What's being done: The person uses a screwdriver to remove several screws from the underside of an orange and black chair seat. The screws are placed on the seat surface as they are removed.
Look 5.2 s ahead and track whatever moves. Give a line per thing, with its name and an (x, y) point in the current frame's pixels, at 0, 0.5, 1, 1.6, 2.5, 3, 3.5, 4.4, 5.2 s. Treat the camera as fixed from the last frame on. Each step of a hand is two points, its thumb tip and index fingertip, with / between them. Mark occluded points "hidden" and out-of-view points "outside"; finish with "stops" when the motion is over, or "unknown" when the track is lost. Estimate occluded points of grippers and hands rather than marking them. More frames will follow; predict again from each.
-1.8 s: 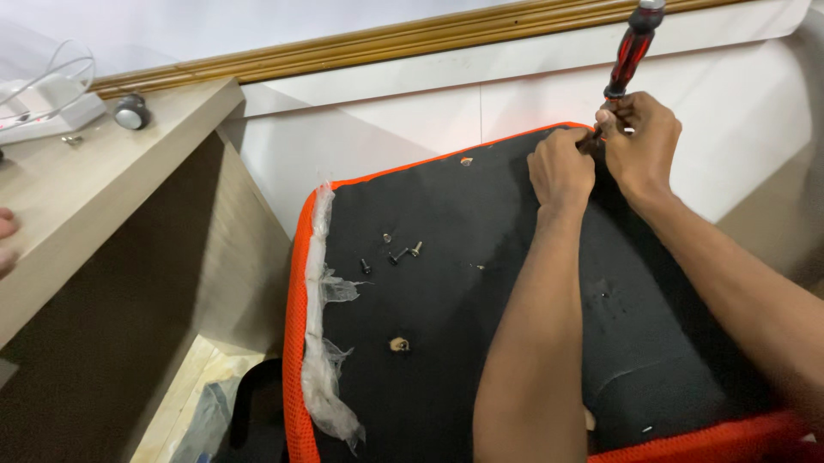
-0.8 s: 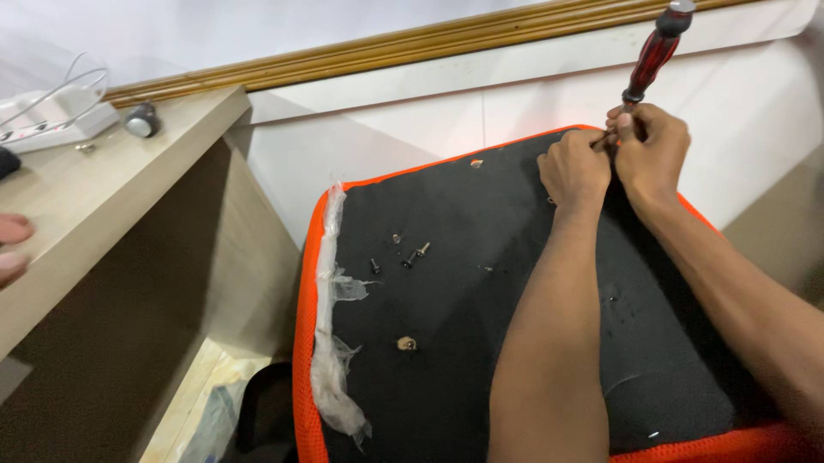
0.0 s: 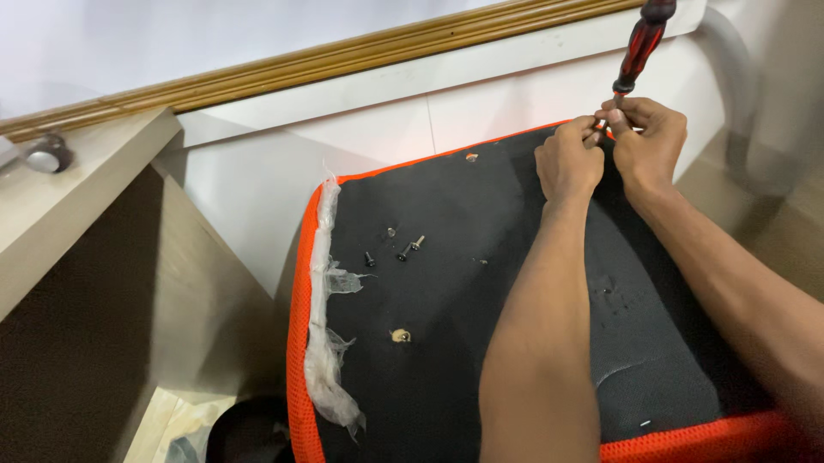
red and black screwdriver: (631, 67) (636, 67) (609, 67) (608, 73) (637, 69) (628, 64) (606, 70) (626, 63) (615, 67)
left hand: (591, 138)/(596, 125) (601, 130)/(598, 128) (585, 132)/(587, 130) (587, 134)/(589, 129) (586, 128)/(589, 126) (591, 127)/(591, 126) (576, 130)/(582, 127) (583, 129)/(584, 131) (584, 128)/(583, 133)
right hand: (611, 111)/(606, 105) (608, 112)/(621, 108) (598, 108)/(603, 102) (599, 111)/(597, 108) (601, 110)/(604, 102) (605, 106)/(603, 99) (591, 112)/(601, 100) (600, 104)/(611, 106) (598, 108)/(595, 107)

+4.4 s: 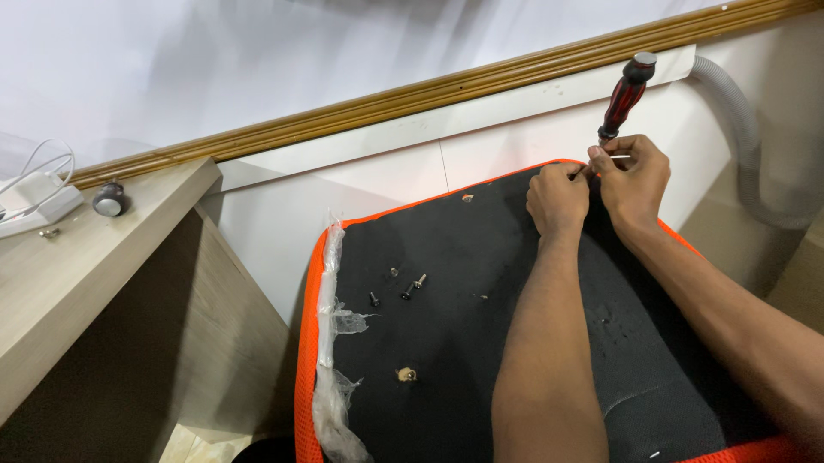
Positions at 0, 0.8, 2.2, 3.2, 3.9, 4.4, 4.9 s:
red and black screwdriver: (617, 112) (607, 115) (583, 123) (604, 127) (607, 139) (597, 147) (606, 144)
left hand: (581, 171)/(583, 172) (582, 169)/(582, 174) (572, 176)/(574, 172) (580, 181)/(581, 177) (591, 184)/(592, 180) (581, 193)/(583, 184) (574, 196)/(576, 181)
right hand: (595, 149)/(606, 150) (593, 152)/(591, 151) (578, 158)/(587, 157) (593, 159)/(588, 159) (587, 167)/(594, 169) (585, 170)/(585, 169) (599, 172)/(585, 167)

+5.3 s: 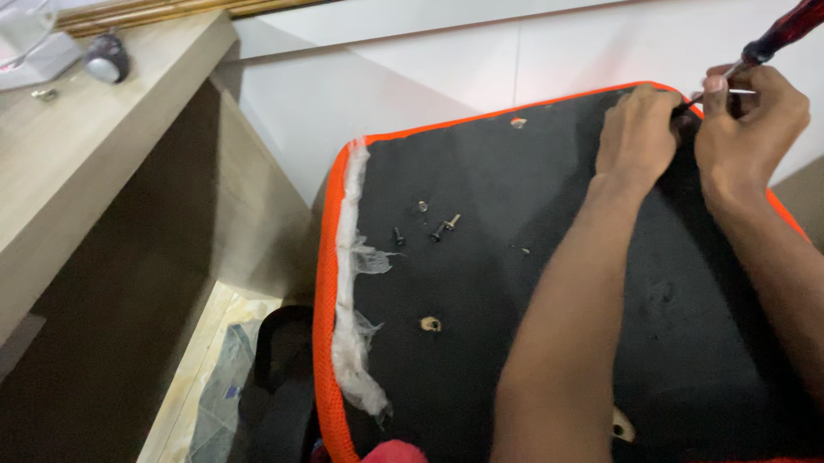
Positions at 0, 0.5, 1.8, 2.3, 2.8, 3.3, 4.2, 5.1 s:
red and black screwdriver: (765, 48) (744, 67) (694, 117) (724, 63) (700, 31) (706, 26) (721, 27) (736, 26)
left hand: (672, 119)/(678, 106) (677, 122)/(676, 111) (667, 124)/(676, 122) (658, 111)/(660, 107) (622, 112)/(640, 95) (615, 132)/(640, 99) (648, 103)/(650, 102) (652, 104)/(656, 105)
right hand: (713, 79)/(712, 86) (711, 96)/(715, 92) (707, 122)/(697, 123) (680, 91)/(676, 92) (664, 81)/(670, 79) (673, 77)/(668, 75) (674, 75)/(682, 75) (680, 73)/(696, 77)

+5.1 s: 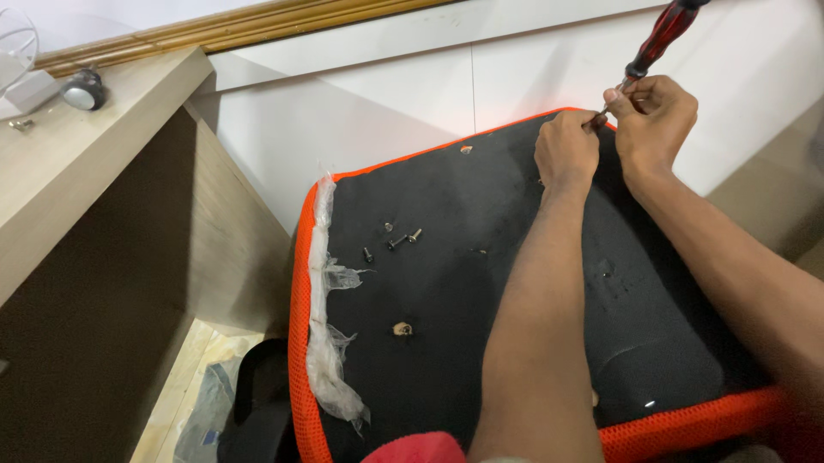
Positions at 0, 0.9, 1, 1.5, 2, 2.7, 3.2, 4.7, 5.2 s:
red and black screwdriver: (648, 53) (641, 50) (643, 53) (619, 53) (617, 53) (617, 55) (620, 55) (615, 55) (623, 51)
left hand: (594, 119)/(598, 119) (579, 140)/(587, 117) (578, 140)/(587, 117) (578, 137)/(586, 121) (584, 120)/(588, 117) (588, 116)/(590, 121) (590, 112)/(588, 117) stops
right hand: (611, 92)/(624, 94) (603, 98)/(606, 91) (602, 99)/(607, 92) (599, 98)/(603, 91) (601, 96)/(597, 91) (599, 96)/(600, 93) (596, 94)/(607, 94) (597, 93)/(602, 92) (604, 91)/(602, 89)

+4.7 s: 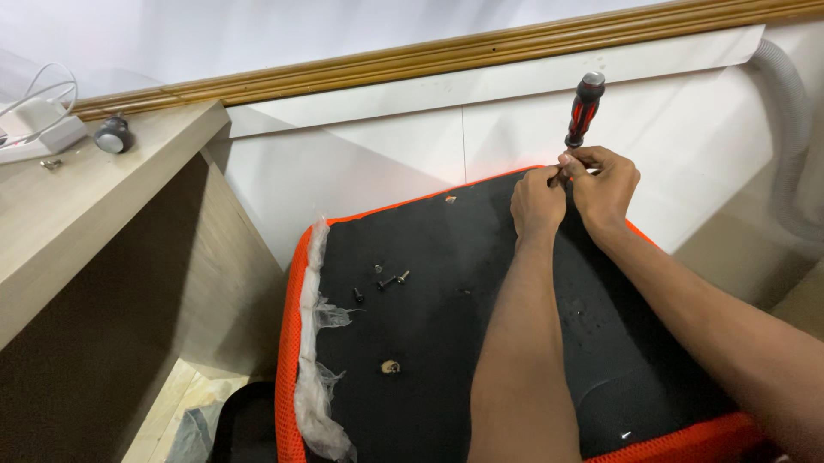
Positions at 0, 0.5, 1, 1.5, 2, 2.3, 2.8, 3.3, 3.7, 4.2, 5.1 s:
red and black screwdriver: (578, 126) (585, 123) (538, 125) (563, 116) (594, 121) (594, 120) (580, 122) (592, 121) (591, 125) (582, 118) (603, 127)
orange and black chair seat: (479, 318) (479, 318) (479, 318) (479, 318) (479, 318) (479, 318) (479, 318) (479, 318) (481, 322) (493, 343) (489, 329)
left hand: (562, 172)/(563, 170) (563, 170)/(565, 171) (553, 170)/(552, 175) (554, 172)/(557, 170) (558, 168)/(564, 168) (562, 167)/(563, 163) (557, 168)/(561, 163) (536, 176)/(527, 173) (506, 178)/(486, 178) (504, 178)/(485, 189) (505, 186)/(500, 177)
right hand: (565, 157)/(569, 155) (570, 155)/(569, 153) (549, 155)/(557, 154) (561, 149)/(564, 147) (568, 153)/(575, 149) (570, 152)/(576, 152) (567, 153)/(570, 152) (571, 153)/(575, 150) (571, 156)/(571, 157) (580, 161)/(576, 159) (583, 164)/(583, 161)

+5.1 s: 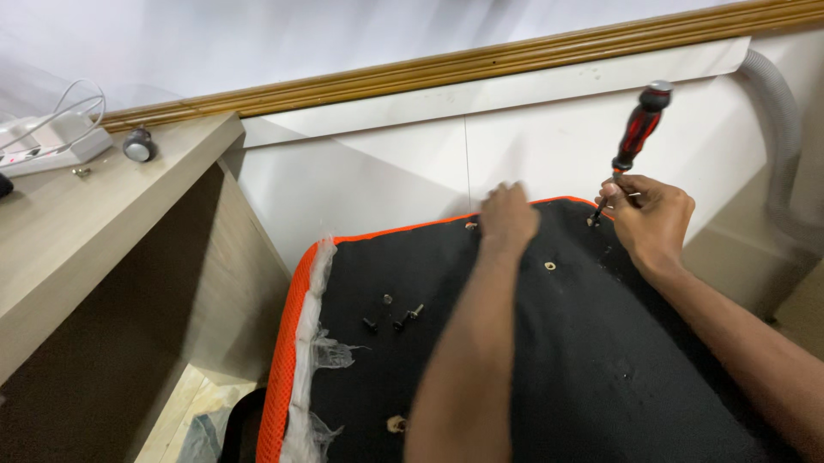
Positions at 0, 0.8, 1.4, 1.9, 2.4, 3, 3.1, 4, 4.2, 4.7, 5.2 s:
red and black screwdriver: (630, 147) (613, 155) (639, 150) (636, 150) (646, 147) (627, 144) (625, 145) (631, 146) stops
left hand: (524, 204)/(518, 195) (593, 213)/(604, 206) (602, 203)/(610, 202) (590, 218)/(604, 207) (593, 211)/(597, 200) (606, 195)/(603, 202) (609, 192)/(606, 196) (611, 191)/(610, 189) (612, 193)/(613, 191) (613, 194)/(609, 192) (605, 193)/(605, 193)

